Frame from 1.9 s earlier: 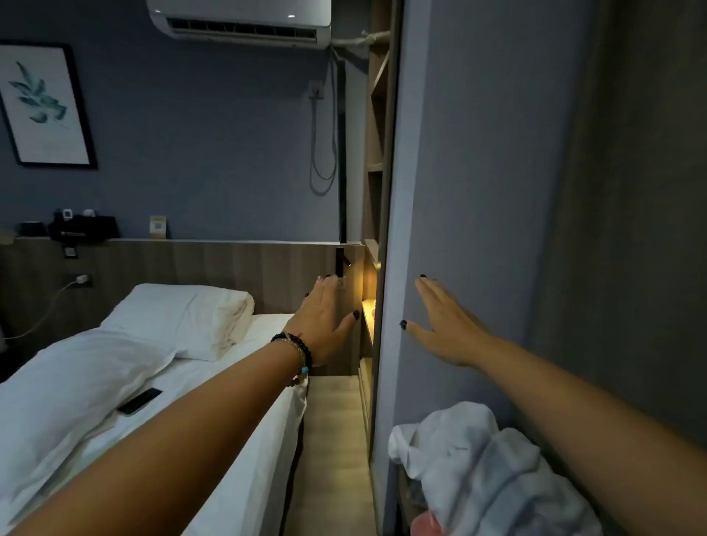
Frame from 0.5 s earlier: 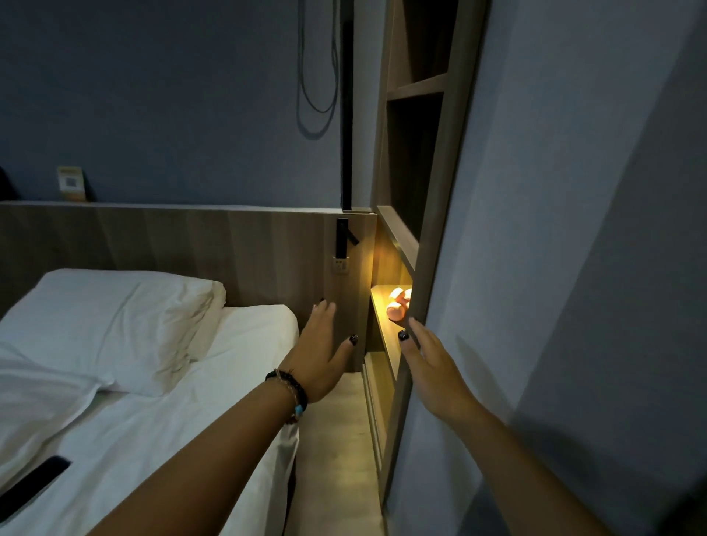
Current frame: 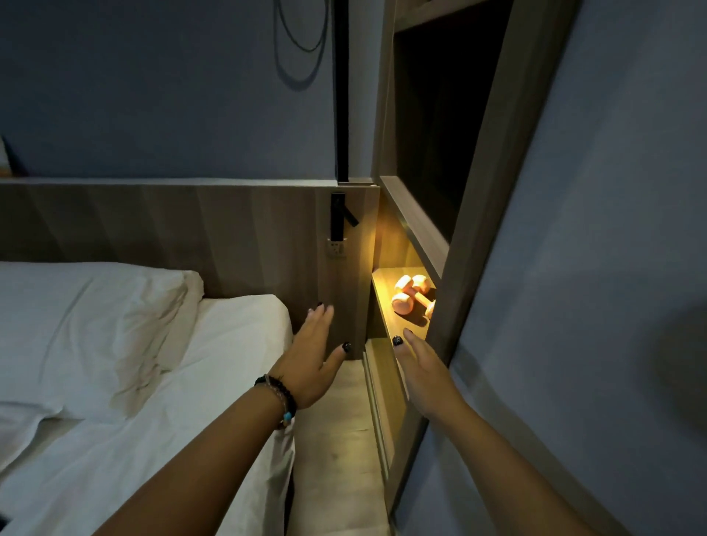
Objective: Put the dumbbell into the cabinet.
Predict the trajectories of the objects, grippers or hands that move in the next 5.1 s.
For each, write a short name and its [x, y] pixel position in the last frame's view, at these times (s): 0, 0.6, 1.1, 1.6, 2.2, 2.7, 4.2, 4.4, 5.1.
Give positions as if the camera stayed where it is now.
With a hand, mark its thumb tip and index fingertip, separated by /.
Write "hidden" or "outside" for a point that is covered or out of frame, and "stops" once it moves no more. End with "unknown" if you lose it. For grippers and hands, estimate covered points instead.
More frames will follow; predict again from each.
pink dumbbell: [421, 298] [421, 298] [421, 298] [421, 298] [421, 298] [421, 298] [431, 327] [431, 334] [421, 319]
left hand: [344, 341]/[331, 301] [345, 257]/[342, 238] [376, 241]/[376, 228] [378, 245]/[385, 237] [375, 278]/[383, 268] [366, 290]/[376, 274] [397, 319]/[411, 294] [399, 317]/[411, 298] [387, 303]/[399, 290]
right hand: [400, 339]/[403, 324] [372, 262]/[383, 253] [382, 255]/[393, 251] [376, 255]/[392, 250] [371, 280]/[388, 272] [364, 286]/[382, 283] [423, 315]/[423, 316] [420, 321]/[423, 325] [409, 307]/[416, 311]

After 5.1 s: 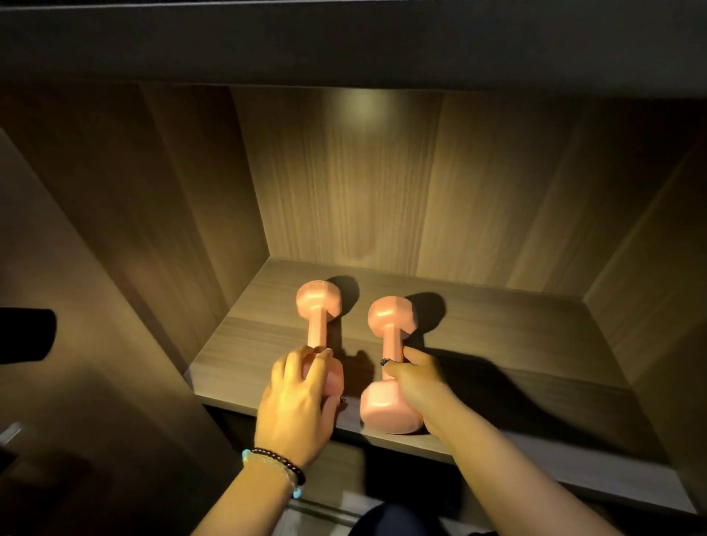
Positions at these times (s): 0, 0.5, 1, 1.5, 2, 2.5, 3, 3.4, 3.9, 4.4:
pink dumbbell: [392, 356] [357, 345] [354, 342] [353, 341] [349, 346] [343, 333] [309, 293] [300, 276] [302, 273] [300, 281]
pink dumbbell: [318, 335] [285, 308] [263, 278] [264, 270] stops
left hand: [337, 408]/[329, 357] [269, 381]/[275, 330] [241, 345]/[246, 296] [249, 314]/[248, 272] [338, 371]/[318, 326] [346, 411]/[340, 365] [286, 366]/[282, 330] [286, 327]/[284, 298] [293, 314]/[291, 284] [311, 371]/[299, 309]
right hand: [384, 362]/[388, 352] [343, 352]/[354, 344] [342, 348]/[349, 341] [340, 346]/[347, 340] [404, 368]/[403, 346] [388, 415]/[371, 373] [340, 415]/[348, 361] [344, 419]/[348, 361] [343, 416]/[352, 361] [387, 398]/[396, 338]

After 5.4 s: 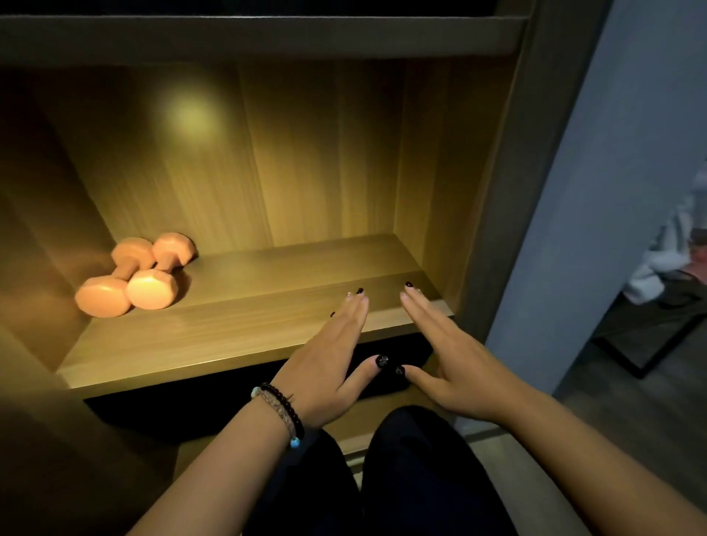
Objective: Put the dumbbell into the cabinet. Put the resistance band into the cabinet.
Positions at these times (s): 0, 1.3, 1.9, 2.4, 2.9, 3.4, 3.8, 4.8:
wooden nightstand drawer: hidden hidden outside outside outside outside outside [706, 302]
left hand: [382, 356]/[369, 292] [640, 89]/[651, 46] outside outside outside outside [686, 311]/[668, 286] [697, 311]/[689, 292]
right hand: [396, 368]/[399, 288] [701, 106]/outside outside outside outside outside outside/[693, 295] outside/[695, 312]

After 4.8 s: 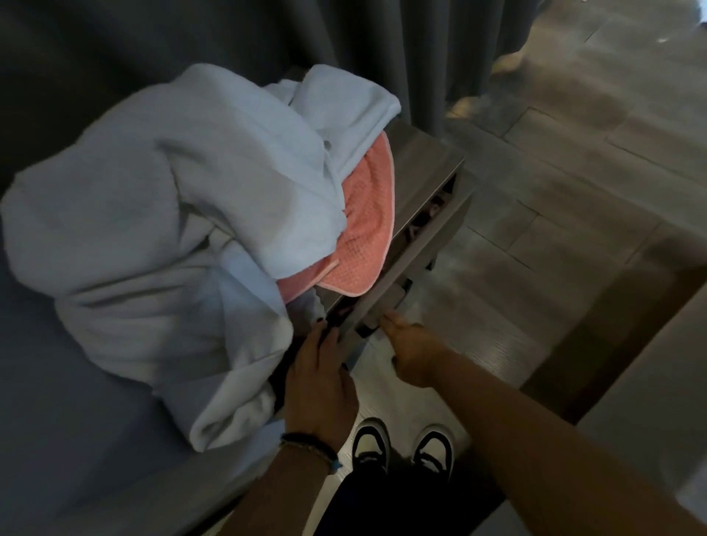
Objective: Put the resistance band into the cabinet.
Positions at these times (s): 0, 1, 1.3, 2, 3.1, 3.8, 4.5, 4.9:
wooden nightstand drawer: [387, 290] [435, 351] [435, 349] [419, 354] stops
pink rubber resistance band bundle: hidden [396, 368] [399, 372] [380, 358] [330, 334] [348, 363] [361, 332] [404, 306]
left hand: [342, 377]/[334, 334] [420, 341]/[403, 303] [419, 360]/[410, 336] [383, 353]/[372, 351] [346, 329]/[338, 303] [331, 347]/[315, 339] [382, 367]/[337, 299] [453, 344]/[416, 250]
right hand: [399, 354]/[378, 310] [470, 377]/[466, 374] [469, 378]/[464, 373] [394, 358]/[393, 338] [392, 327]/[386, 321] [421, 354]/[425, 307] [440, 320]/[424, 300] [455, 314]/[427, 276]

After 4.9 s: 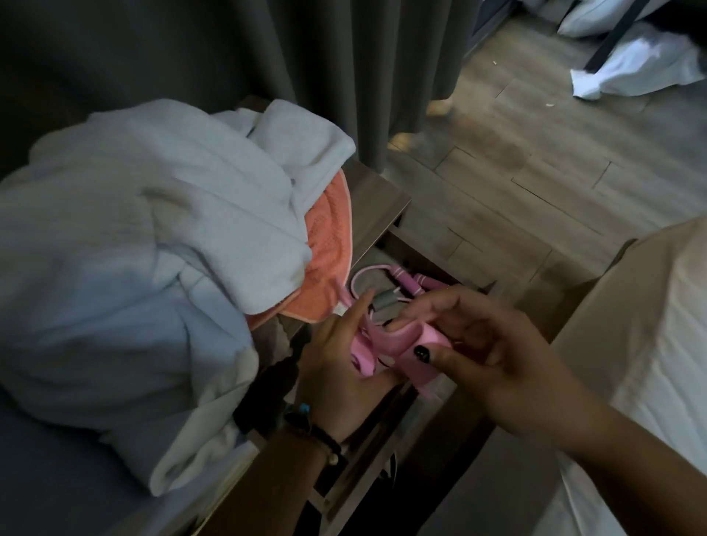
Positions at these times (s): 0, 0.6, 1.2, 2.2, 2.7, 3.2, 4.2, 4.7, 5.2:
pink rubber resistance band bundle: [389, 349] [298, 343] hidden hidden hidden hidden hidden hidden hidden
left hand: [414, 370]/[383, 291] [316, 356]/[285, 299] unknown
right hand: [424, 351]/[404, 322] [400, 307]/[350, 296] unknown

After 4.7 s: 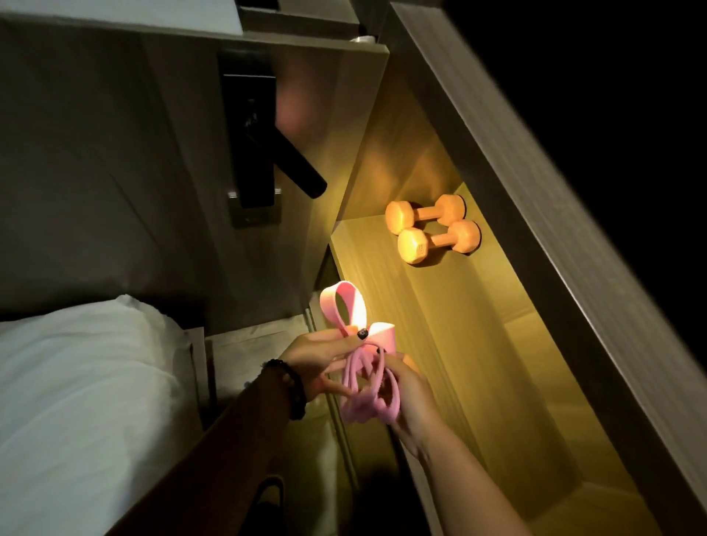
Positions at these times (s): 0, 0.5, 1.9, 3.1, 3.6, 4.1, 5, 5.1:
pink rubber resistance band bundle: [362, 356] [419, 314] [422, 350] [422, 350] [422, 350] hidden hidden hidden
left hand: [367, 342]/[365, 342] [375, 311]/[382, 308] [399, 406]/[403, 363] unknown
right hand: [376, 351]/[370, 357] [423, 323]/[445, 306] [411, 449]/[444, 394] unknown

